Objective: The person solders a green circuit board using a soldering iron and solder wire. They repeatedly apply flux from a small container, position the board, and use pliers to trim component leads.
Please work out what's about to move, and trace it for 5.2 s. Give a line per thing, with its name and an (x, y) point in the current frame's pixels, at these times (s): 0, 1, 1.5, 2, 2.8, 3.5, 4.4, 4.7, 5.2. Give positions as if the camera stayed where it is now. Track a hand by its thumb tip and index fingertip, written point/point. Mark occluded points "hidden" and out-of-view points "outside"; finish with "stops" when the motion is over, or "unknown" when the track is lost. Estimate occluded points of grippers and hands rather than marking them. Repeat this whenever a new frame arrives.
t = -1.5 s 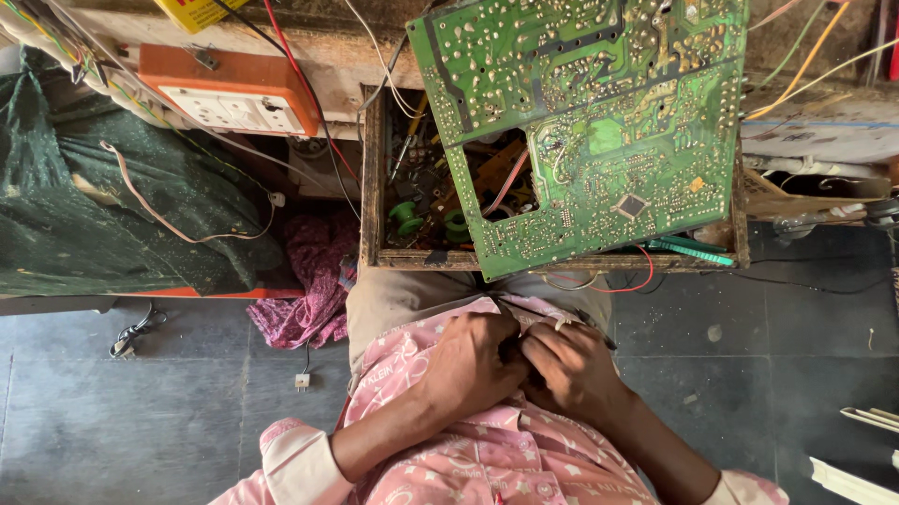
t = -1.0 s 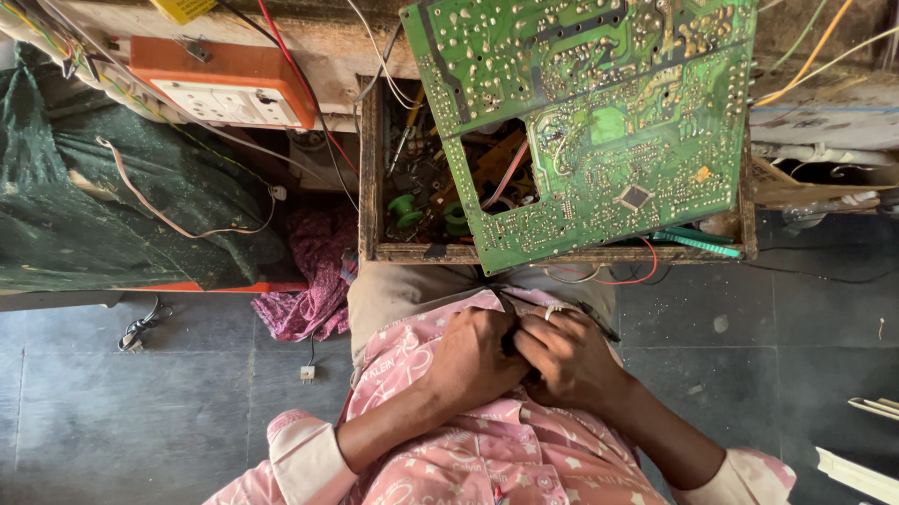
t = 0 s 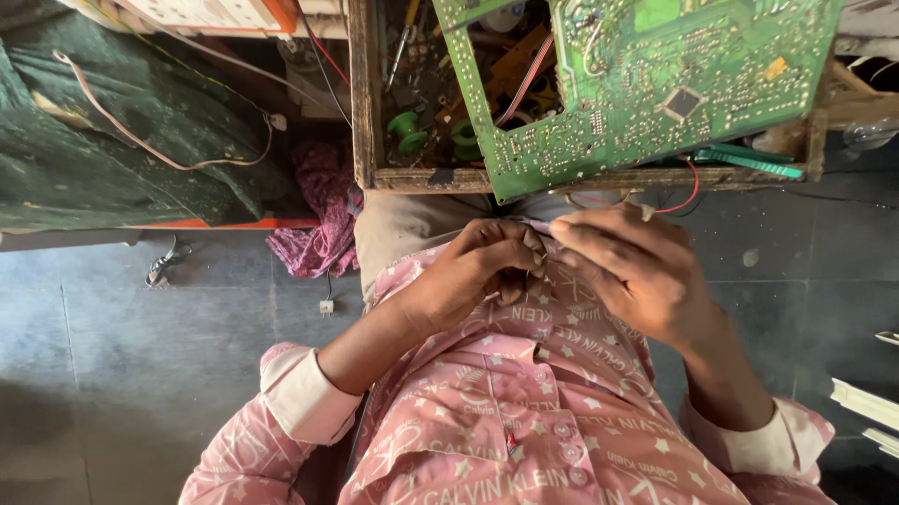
left hand: (529, 257)/(534, 270) (542, 271)/(539, 257) (542, 269)/(551, 257) (545, 267)/(549, 255) (541, 264)/(545, 252) (545, 266)/(540, 256) (548, 263)/(552, 250) (553, 267)/(550, 251) (548, 267)/(544, 255)
right hand: (570, 256)/(563, 231) (605, 262)/(581, 252) (596, 271)/(579, 251) (595, 271)/(573, 251) (585, 289)/(569, 253) (586, 285)/(573, 250) (603, 267)/(581, 249) stops

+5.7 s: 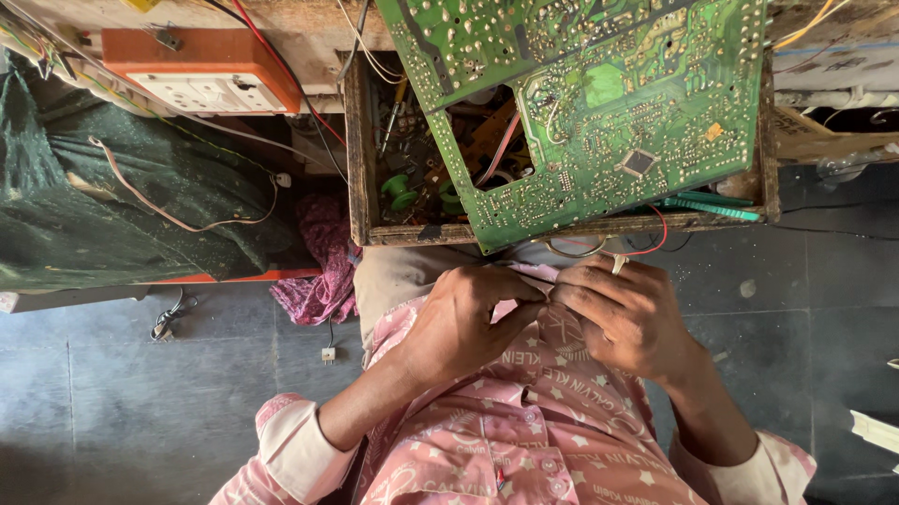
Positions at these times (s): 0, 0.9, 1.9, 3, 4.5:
short thin wire: (548, 299) (549, 290) (539, 280) (581, 240) (574, 252)
left hand: (538, 310)/(540, 298) (549, 300)/(542, 289) (537, 290)/(527, 284) (571, 258)/(567, 261) (561, 255)/(555, 260)
right hand: (588, 304)/(564, 292) (561, 285)/(579, 250) outside unknown

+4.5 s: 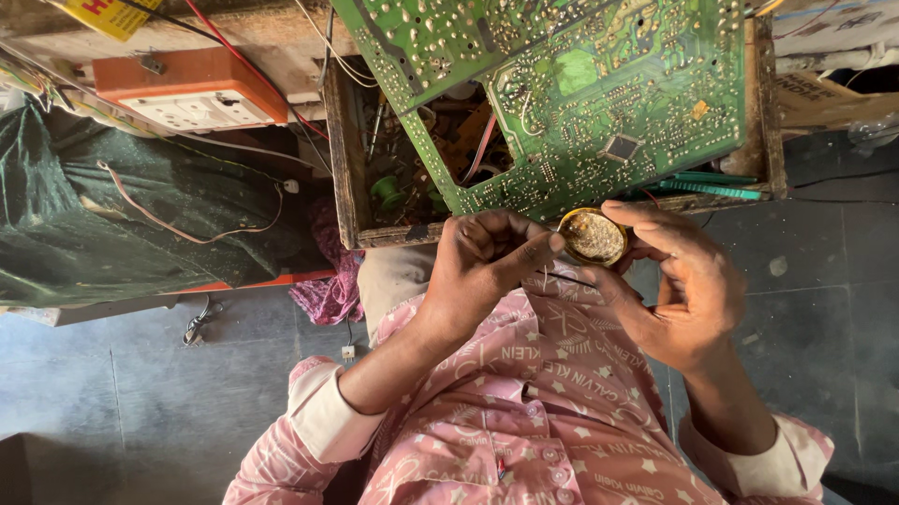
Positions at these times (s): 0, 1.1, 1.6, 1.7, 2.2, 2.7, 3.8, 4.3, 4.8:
short thin wire: (565, 241) (430, 204) (432, 172) (431, 171) (435, 170) (435, 172) (436, 172) (472, 161) (471, 159)
small round yellow flux tin: (591, 237) outside outside outside outside outside outside hidden hidden
black-handled soldering iron: hidden hidden outside outside outside outside outside (813, 192) (649, 203)
left hand: (552, 246)/(546, 251) (423, 183)/(422, 182) (434, 173)/(426, 167) (432, 174)/(424, 169) (438, 179)/(428, 173) (438, 182)/(428, 178) (440, 183)/(430, 183) (464, 182)/(460, 184) (467, 172)/(464, 178)
right hand: (590, 268)/(646, 219) outside outside outside outside outside outside (888, 237)/(867, 221) (687, 234)/(703, 198)

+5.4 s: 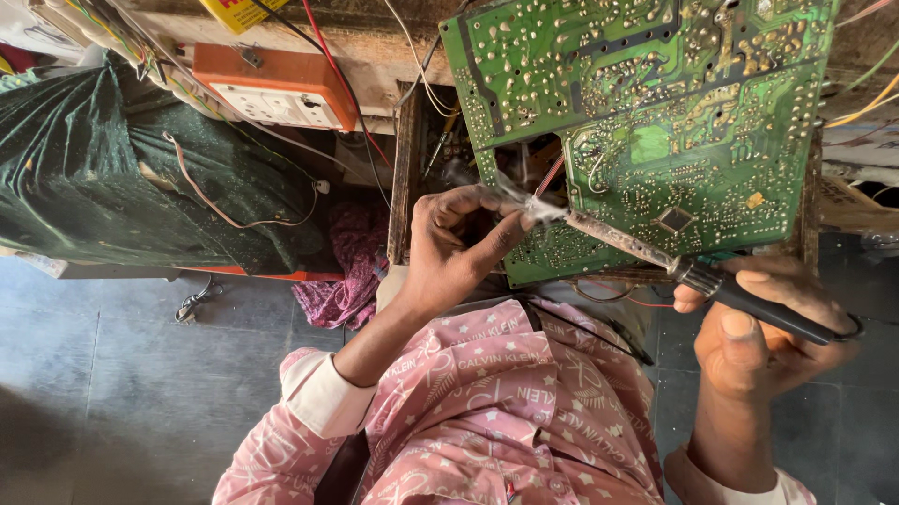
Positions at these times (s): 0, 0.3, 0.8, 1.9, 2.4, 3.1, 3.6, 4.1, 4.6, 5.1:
short thin wire: (531, 208) (532, 204) (532, 202) (752, 272) (865, 250) (826, 244) hidden hidden hidden hidden
black-handled soldering iron: (698, 276) (699, 273) (704, 267) outside outside outside outside outside outside (896, 264)
left hand: (524, 221)/(518, 222) (525, 221)/(517, 226) (523, 222)/(515, 225) (735, 290)/(727, 286) (857, 267)/(831, 269) (819, 250)/(792, 256) (703, 191)/(705, 180) (592, 128)/(602, 114) (563, 135)/(578, 125) (562, 136)/(574, 126)
right hand: (734, 320)/(758, 282) (736, 316)/(769, 281) (752, 311)/(781, 285) outside (855, 285)/outside (821, 297)/outside outside outside outside outside

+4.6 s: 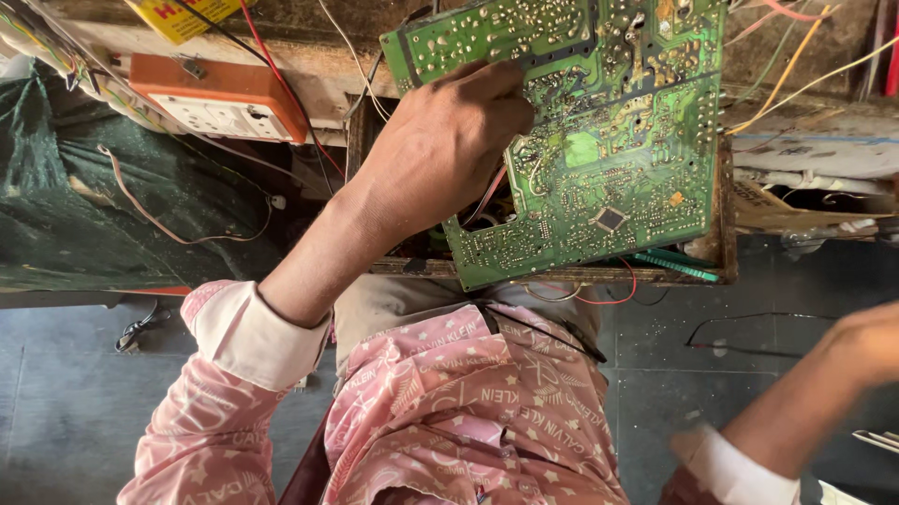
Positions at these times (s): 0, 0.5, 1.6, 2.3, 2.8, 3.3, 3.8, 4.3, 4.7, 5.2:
black-handled soldering iron: (859, 246) (789, 251) (699, 222) (697, 212) (692, 209) (691, 207) (692, 207) (691, 206) (704, 209) (710, 211)
right hand: outside (874, 302)/(861, 276) (752, 251)/(745, 228) (770, 230)/(723, 228) (765, 225)/(722, 228) (764, 224)/(718, 226) (768, 225)/(720, 225) (765, 225)/(717, 225) (779, 232)/(742, 233) (792, 238)/(761, 232)

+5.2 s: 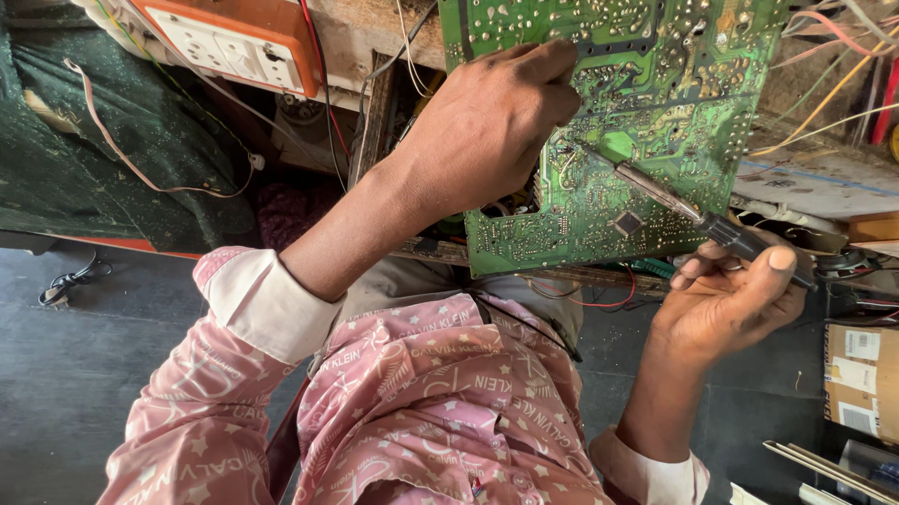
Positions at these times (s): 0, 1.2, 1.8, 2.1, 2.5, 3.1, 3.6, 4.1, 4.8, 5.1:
black-handled soldering iron: (715, 227) (671, 261) (668, 256) (667, 254) (674, 260) (666, 258) (696, 261) (698, 262) (702, 276) (699, 284)
left hand: (533, 127)/(542, 119) (525, 169)/(535, 152) (530, 168)/(536, 154) (532, 168)/(534, 154) (533, 165)/(534, 153) (533, 165)/(535, 151) (533, 161)/(532, 153) (534, 160)/(532, 155) (541, 153)/(542, 145) (552, 146)/(549, 138)
right hand: (790, 261)/(757, 252) (707, 303)/(725, 276) (704, 298)/(723, 271) (705, 302)/(723, 271) (713, 305)/(733, 274) (704, 303)/(722, 272) (740, 307)/(755, 275) (741, 307)/(759, 279) (743, 323)/(767, 298) (742, 331)/(766, 305)

